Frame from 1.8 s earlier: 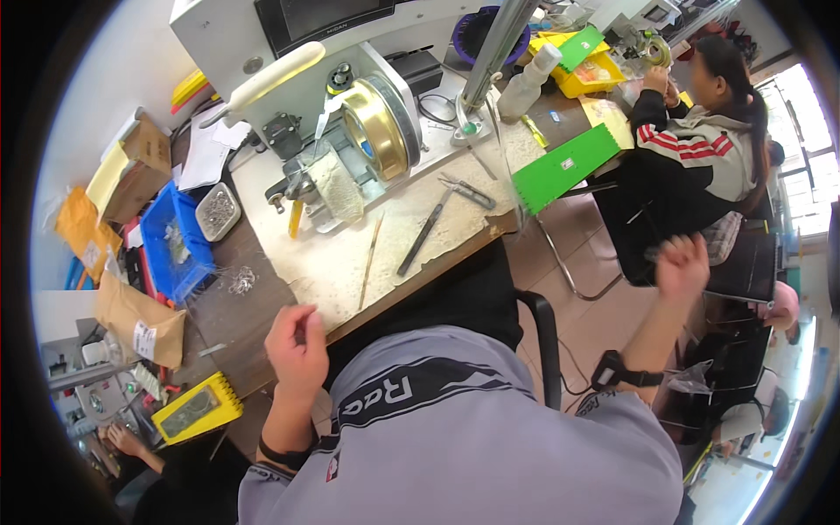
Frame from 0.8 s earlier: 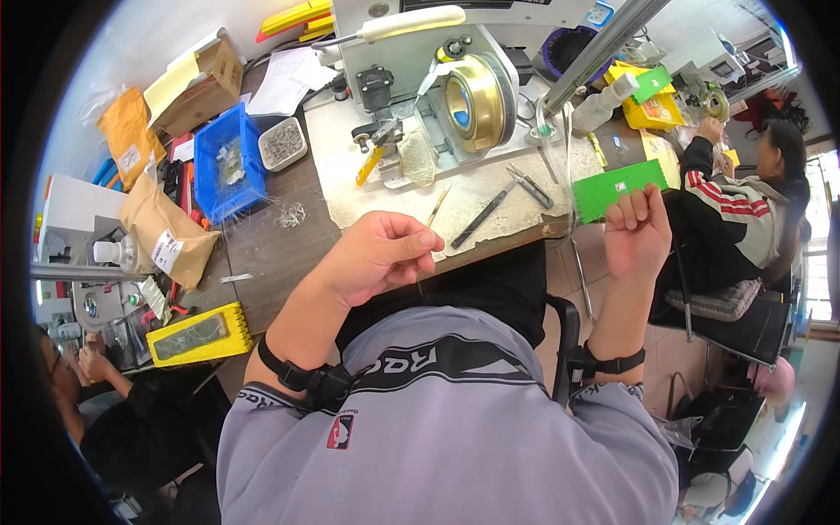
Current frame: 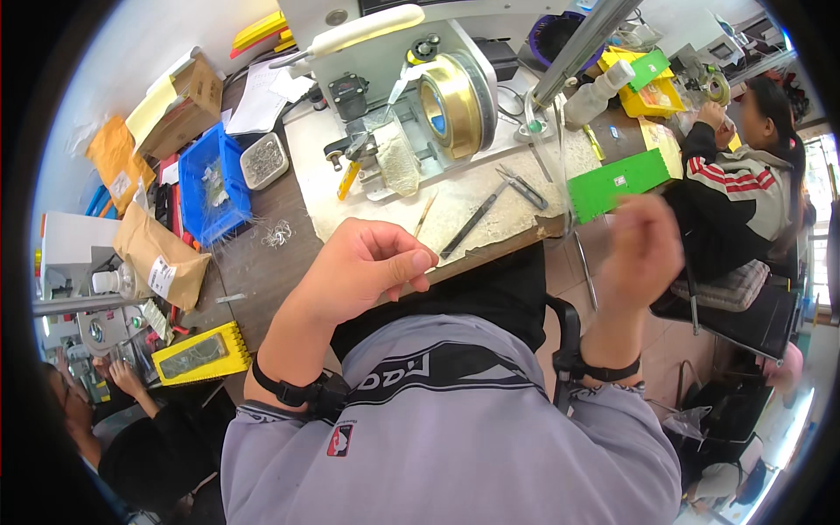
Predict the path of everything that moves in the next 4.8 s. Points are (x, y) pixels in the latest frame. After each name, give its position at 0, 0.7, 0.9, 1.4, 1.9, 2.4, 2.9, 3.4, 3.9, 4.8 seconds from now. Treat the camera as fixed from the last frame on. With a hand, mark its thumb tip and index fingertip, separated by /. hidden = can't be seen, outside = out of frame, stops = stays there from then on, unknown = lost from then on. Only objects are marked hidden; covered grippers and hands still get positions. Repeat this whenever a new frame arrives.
left hand: (429, 257)/(427, 265) (425, 203)/(429, 216) (418, 177)/(424, 183) (435, 139)/(432, 128) (419, 152)/(422, 155) (281, 166)/(282, 171) (289, 170)/(289, 176) (313, 169)/(311, 175) (321, 166)/(321, 174) (362, 136)/(366, 138)
right hand: (616, 208)/(618, 197) (531, 135)/(527, 138) (528, 92)/(523, 96) (459, 116)/(448, 111) (469, 116)/(463, 117) (579, 84)/(578, 91) (570, 85)/(570, 94) (575, 96)/(572, 102) (578, 91)/(576, 100) (450, 226)/(448, 211)

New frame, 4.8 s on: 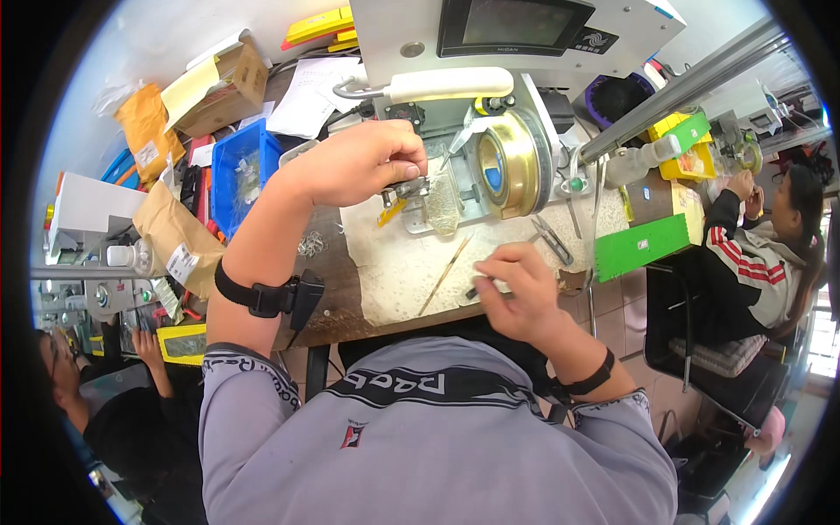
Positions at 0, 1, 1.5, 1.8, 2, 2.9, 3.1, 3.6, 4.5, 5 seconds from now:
thin wooden brush: (444, 274) (444, 274) (444, 274) (444, 274) (444, 274) (446, 279) (449, 281) (477, 233) (487, 256) (476, 234)
left hand: (412, 170)/(415, 172) (419, 235)/(424, 231) (418, 160)/(426, 154) (426, 173)/(429, 162) (423, 178)/(413, 169) (430, 219)/(443, 214) (426, 216)/(439, 211) (410, 208)/(429, 203) stops
right hand: (482, 274)/(485, 262) (446, 213)/(443, 224) (443, 167)/(433, 172) (436, 160)/(427, 160) (442, 178)/(433, 180) (468, 286)/(467, 279) (470, 277)/(466, 273) (467, 226)/(467, 210) (483, 263)/(484, 243) (474, 242)/(476, 220)

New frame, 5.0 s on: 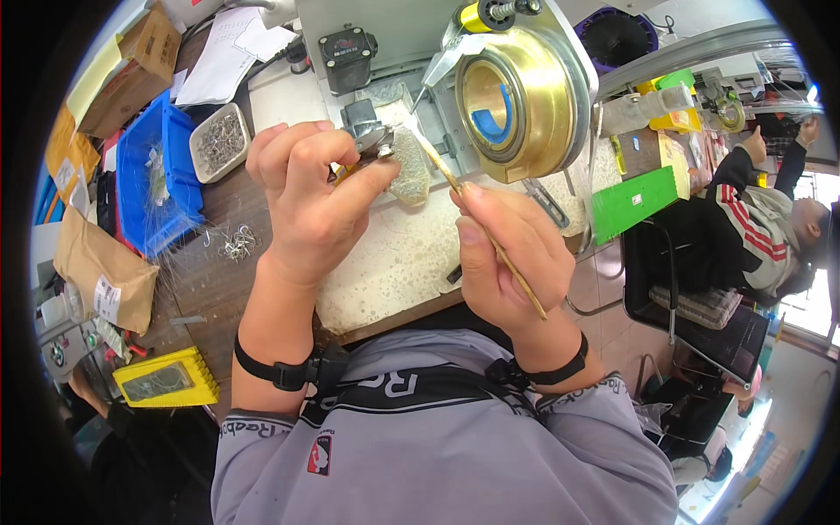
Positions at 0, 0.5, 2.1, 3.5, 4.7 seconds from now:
thin wooden brush: (474, 211) (497, 259) (419, 263) stops
metal thread snips: (547, 203) (547, 203) (565, 195) (564, 194) (543, 190)
left hand: (369, 180)/(387, 173) (369, 179)/(387, 173) (369, 197)/(384, 193) (306, 168)/(298, 167) (312, 137)/(316, 136)
right hand: (464, 219)/(469, 190) (470, 248)/(473, 228) (555, 207)/(556, 209) (555, 205)/(556, 207) (538, 201)/(543, 203)

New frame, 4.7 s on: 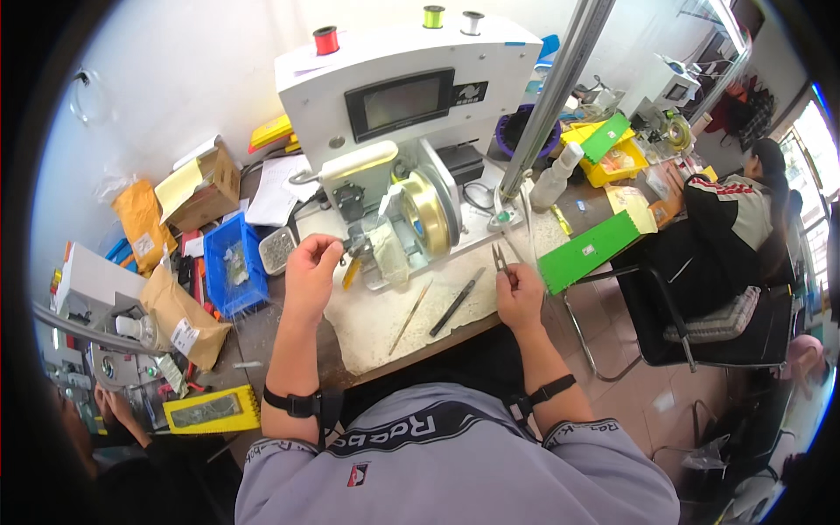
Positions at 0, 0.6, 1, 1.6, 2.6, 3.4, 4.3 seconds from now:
metal thread snips: (501, 264) (507, 264) (506, 263) (471, 337) (407, 259) (396, 255) (493, 268)
left hand: (338, 245)/(341, 245) (345, 243)/(345, 243) (345, 240)/(347, 241) (344, 231)/(347, 223) (363, 242)/(361, 239) (363, 256)/(365, 252) (294, 308)/(289, 304)
right hand: (501, 273)/(506, 274) (506, 274)/(509, 277) (506, 274)/(509, 275) (465, 345)/(467, 339) (397, 271)/(407, 245) (396, 270)/(400, 246) (495, 274)/(503, 256)

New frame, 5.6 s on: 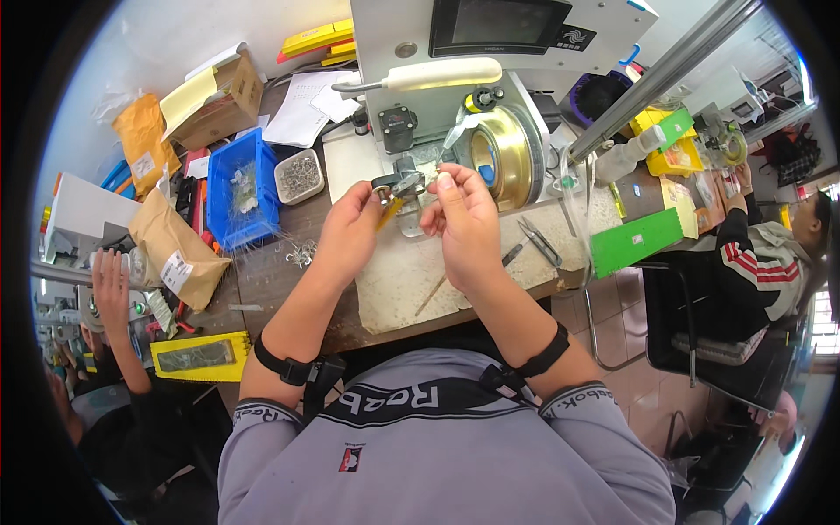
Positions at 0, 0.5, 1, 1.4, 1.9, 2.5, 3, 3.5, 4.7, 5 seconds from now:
small white glue bottle with teal nozzle: hidden hidden hidden hidden hidden (655, 137) (697, 187) (582, 248) (549, 257) (547, 257)
small metal fishhook with clear line: (434, 176) (432, 175) (429, 174) (431, 168) hidden hidden hidden (466, 226) stops
left hand: (378, 194)/(387, 194) (389, 197)/(388, 218) (409, 179)/(404, 171) (422, 178)/(416, 172) (453, 244)/(451, 236) (445, 236)/(447, 231) (444, 237)/(448, 232) (443, 235)/(449, 233) (454, 238)/(447, 234) (452, 238)/(450, 233)
right hand: (438, 178)/(433, 172) (435, 167)/(431, 176) (440, 165)/(435, 175) (440, 166)/(436, 178) (467, 227)/(462, 235) (655, 141)/(657, 147) (711, 188)/(698, 177) (623, 253)/(580, 212) (576, 278)/(566, 243) (571, 276)/(566, 241)

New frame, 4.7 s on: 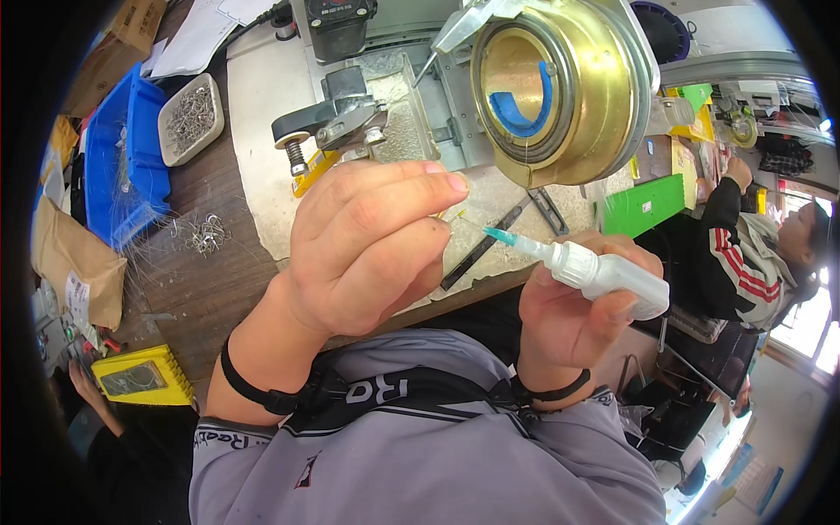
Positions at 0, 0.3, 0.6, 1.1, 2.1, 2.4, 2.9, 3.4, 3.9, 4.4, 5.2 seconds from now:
black utility knife: (482, 247) (482, 247) (482, 247) (482, 247) (482, 247) (482, 247) (482, 247) (469, 267) (621, 371) (587, 346) (545, 345)
small white glue bottle with teal nozzle: (593, 272) (592, 272) (593, 272) (618, 287) (722, 114) (692, 106) hidden hidden hidden hidden hidden
small metal fishhook with clear line: (462, 211) (461, 212) (460, 211) (455, 205) hidden hidden hidden (437, 190) (447, 184) (452, 206) (453, 206)
left hand: (438, 224)/(431, 226) (433, 221)/(435, 223) (436, 221)/(436, 221) (423, 217)/(434, 220) (404, 197)/(405, 193) (404, 203)/(405, 200) (421, 195)/(426, 193) (413, 198)/(415, 193) (422, 207)/(430, 205) (436, 219)/(435, 214) (435, 221)/(434, 217)
right hand: (634, 321)/(620, 254) (627, 317)/(619, 250) (629, 317)/(618, 252) (639, 320)/(637, 257) (712, 101)/(708, 106) (678, 99)/(680, 107) (568, 220)/(567, 209) (491, 259)/(493, 246) (567, 330)/(638, 305) (528, 312)/(604, 283) (499, 278)/(544, 261)

